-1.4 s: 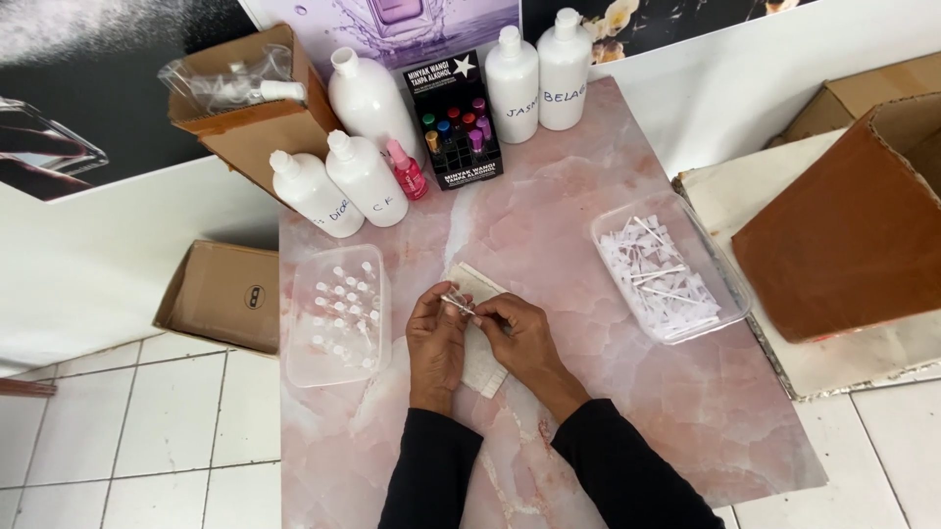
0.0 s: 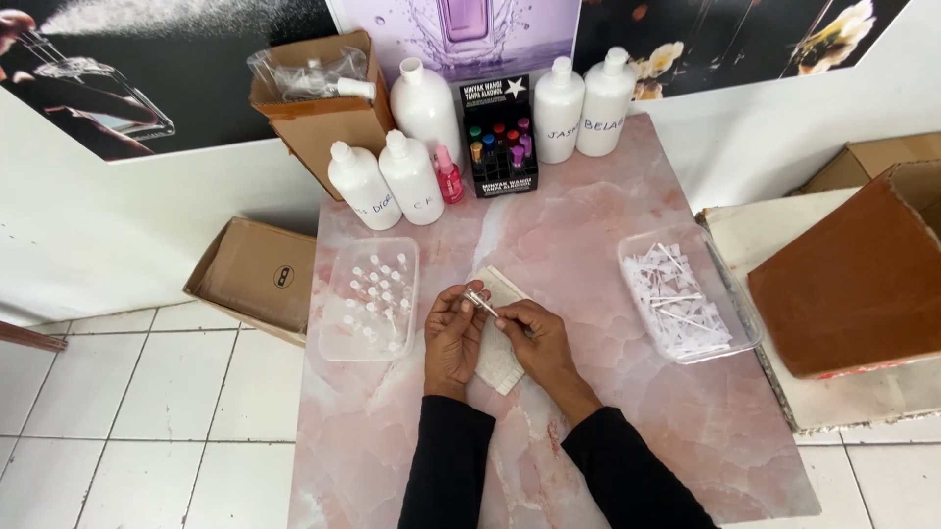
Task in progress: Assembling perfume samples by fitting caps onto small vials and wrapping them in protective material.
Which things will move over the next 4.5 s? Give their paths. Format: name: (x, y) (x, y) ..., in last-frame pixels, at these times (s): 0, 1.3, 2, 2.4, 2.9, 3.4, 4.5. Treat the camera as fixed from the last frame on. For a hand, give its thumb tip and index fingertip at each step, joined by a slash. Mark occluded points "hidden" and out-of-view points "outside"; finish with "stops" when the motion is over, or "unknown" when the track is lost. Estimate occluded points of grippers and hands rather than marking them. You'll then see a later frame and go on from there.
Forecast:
small clear vial with white cap: (481, 304) (482, 303) (494, 295) (511, 303) (515, 332) (510, 357) (514, 358)
left hand: (471, 302)/(464, 290) (480, 300)/(467, 288) (483, 296)/(477, 276) (504, 313)/(496, 300) (512, 347)/(504, 334) (509, 366)/(501, 349) (507, 368)/(493, 344)
right hand: (496, 318)/(489, 315) (495, 317)/(486, 314) (510, 302)/(507, 299) (532, 299)/(532, 290) (537, 319)/(527, 309) (534, 361)/(525, 354) (532, 369)/(529, 366)

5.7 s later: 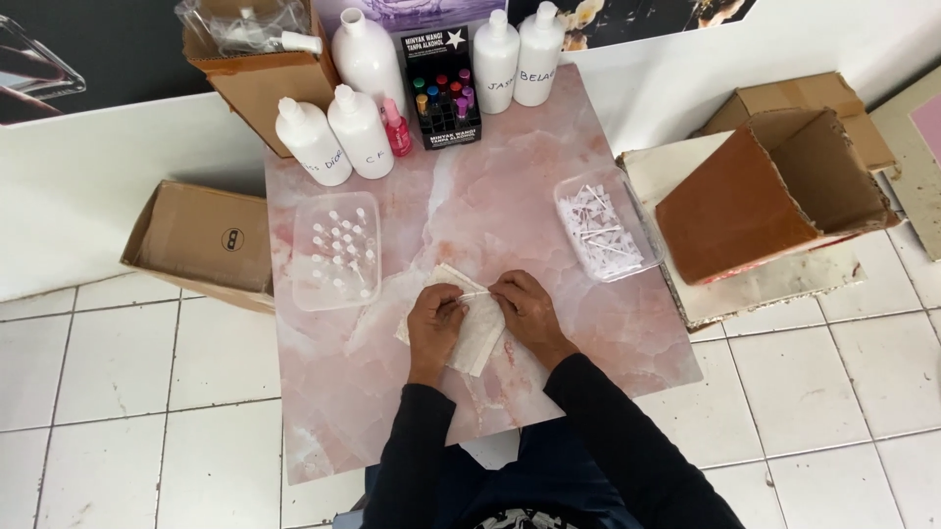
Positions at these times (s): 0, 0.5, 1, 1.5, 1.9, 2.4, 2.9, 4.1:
small clear vial with white cap: (473, 294) (470, 294) (468, 293) (467, 290) (468, 274) (465, 273) (461, 282) (466, 284)
left hand: (465, 302)/(459, 290) (461, 300)/(457, 287) (459, 298)/(456, 284) (459, 294)/(455, 280) (452, 283)/(451, 269) (449, 285)/(446, 271) (448, 276)/(452, 274) (448, 277)/(453, 277)

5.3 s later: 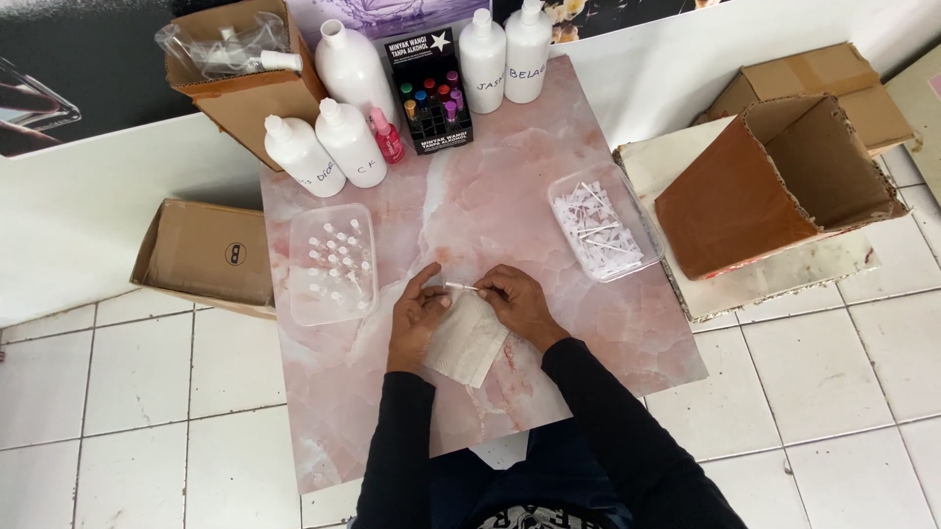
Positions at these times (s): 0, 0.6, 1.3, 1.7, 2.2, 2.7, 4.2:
left hand: (449, 296)/(437, 265) (443, 286)/(452, 278) (449, 297)/(452, 276) (439, 284)/(451, 284) (445, 291)/(443, 269) (440, 281)/(449, 281) (455, 290)/(454, 286)

